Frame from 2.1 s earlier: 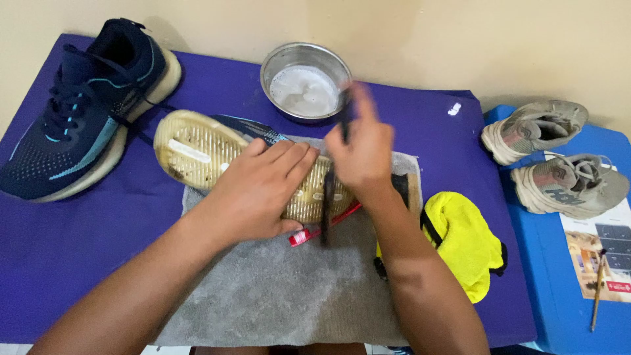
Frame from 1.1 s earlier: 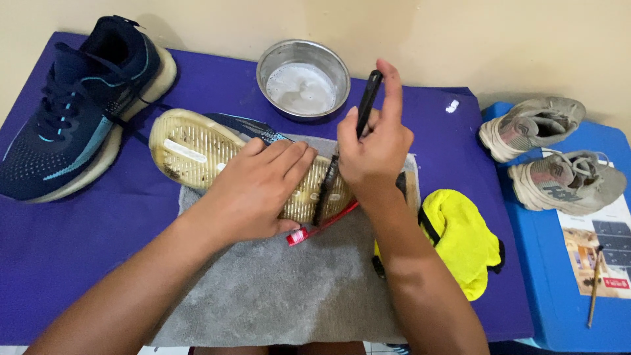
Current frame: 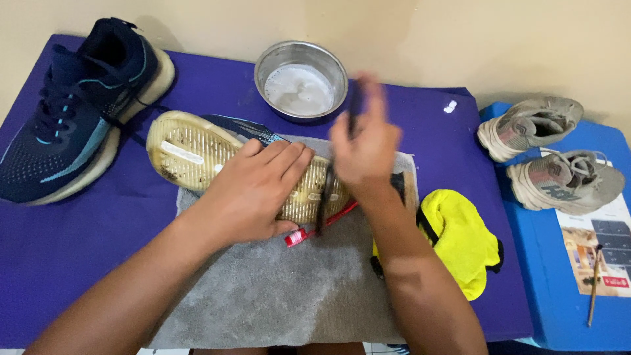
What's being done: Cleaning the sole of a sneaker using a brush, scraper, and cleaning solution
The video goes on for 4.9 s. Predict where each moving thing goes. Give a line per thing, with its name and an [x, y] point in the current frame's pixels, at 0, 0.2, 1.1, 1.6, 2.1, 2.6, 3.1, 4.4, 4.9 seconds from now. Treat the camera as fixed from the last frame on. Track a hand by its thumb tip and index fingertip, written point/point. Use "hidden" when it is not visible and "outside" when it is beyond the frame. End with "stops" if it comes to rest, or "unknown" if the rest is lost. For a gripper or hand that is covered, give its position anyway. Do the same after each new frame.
long black cleaning brush: [334, 158] [331, 175] [334, 171] [329, 180] [326, 179] [346, 177] [354, 159] [345, 158] [346, 160]
right hand: [341, 114]/[364, 74] [327, 131]/[328, 91] [333, 125]/[340, 83] [319, 133]/[318, 95] [318, 135]/[317, 93] [336, 124]/[343, 82] [364, 110]/[390, 69] [359, 112]/[389, 76] [356, 115]/[379, 77]

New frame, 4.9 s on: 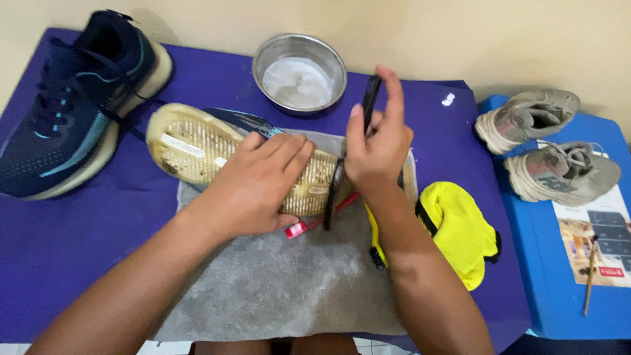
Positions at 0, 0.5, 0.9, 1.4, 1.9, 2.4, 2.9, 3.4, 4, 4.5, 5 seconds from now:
long black cleaning brush: [347, 153] [344, 159] [383, 179] [337, 154] [334, 150] [329, 158] [325, 173] [323, 182] [329, 167] [323, 172] [324, 171]
right hand: [357, 108]/[381, 70] [350, 118]/[371, 79] [386, 130]/[404, 92] [353, 114]/[378, 74] [353, 109]/[375, 69] [342, 115]/[361, 76] [327, 128]/[336, 91] [319, 135]/[322, 96] [332, 122]/[340, 87] [321, 128]/[325, 92] [324, 125]/[333, 90]

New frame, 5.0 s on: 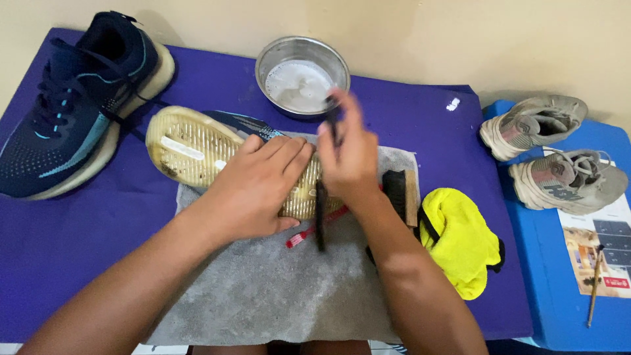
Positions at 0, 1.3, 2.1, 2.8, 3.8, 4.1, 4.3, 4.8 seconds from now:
long black cleaning brush: [324, 175] [327, 154] [326, 160] [377, 178] [407, 155] [418, 162] [413, 166] [388, 159]
right hand: [325, 128]/[335, 93] [343, 107]/[368, 73] [342, 116]/[362, 75] [394, 134]/[416, 101] [446, 120]/[459, 108] [448, 122]/[462, 106] [442, 121]/[452, 100] [414, 131]/[424, 113]

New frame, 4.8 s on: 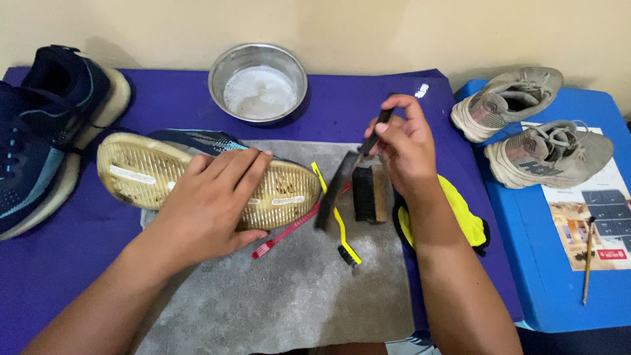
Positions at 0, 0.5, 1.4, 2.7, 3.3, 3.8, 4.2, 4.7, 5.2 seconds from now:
long black cleaning brush: [356, 158] [337, 183] [327, 195] stops
right hand: [377, 127]/[386, 107] [341, 150]/[358, 92] [321, 168]/[331, 114] [317, 168]/[327, 117] [316, 172]/[323, 119] [320, 161]/[326, 122] stops

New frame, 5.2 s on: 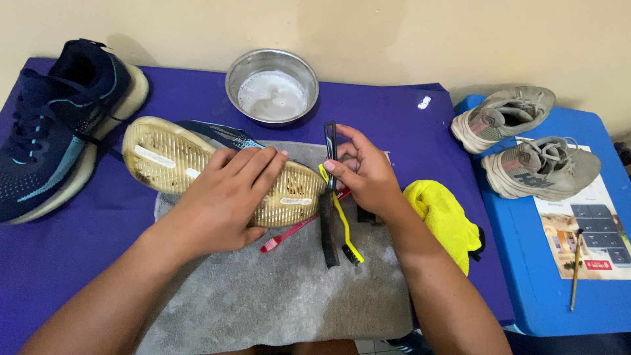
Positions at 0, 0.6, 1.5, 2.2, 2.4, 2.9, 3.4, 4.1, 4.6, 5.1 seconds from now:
long black cleaning brush: [328, 192] [329, 193] [327, 196] [330, 194] [329, 194] [328, 189] [322, 171] [325, 184] [312, 186] [334, 181]
right hand: [328, 164]/[333, 130] [328, 165]/[333, 129] [323, 169]/[329, 125] [322, 168]/[330, 127] [323, 167]/[331, 125] [324, 164]/[335, 119] [337, 155]/[339, 126] [336, 169]/[326, 134] [321, 174]/[315, 144] [340, 159]/[334, 128]

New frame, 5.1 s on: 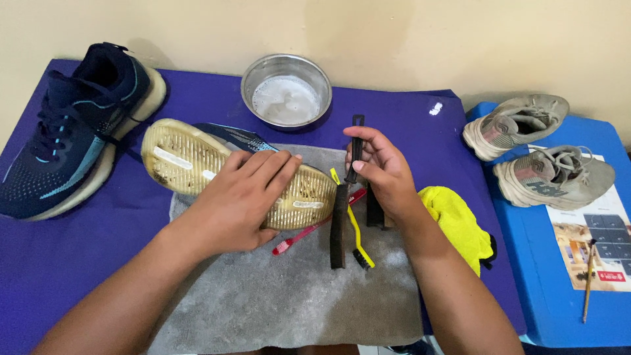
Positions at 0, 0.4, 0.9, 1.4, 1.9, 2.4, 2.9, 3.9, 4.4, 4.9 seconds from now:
long black cleaning brush: [346, 185] [383, 142] [334, 194] [318, 196] [314, 190] [318, 192] [316, 187] [321, 187] [318, 187] [315, 192]
right hand: [353, 164]/[347, 133] [393, 145]/[419, 98] [354, 182]/[335, 143] [316, 194]/[321, 135] [315, 186]/[318, 136] [317, 185]/[320, 138] [308, 190]/[321, 133] [322, 176]/[327, 133] [313, 188]/[327, 131] [308, 195]/[318, 139]

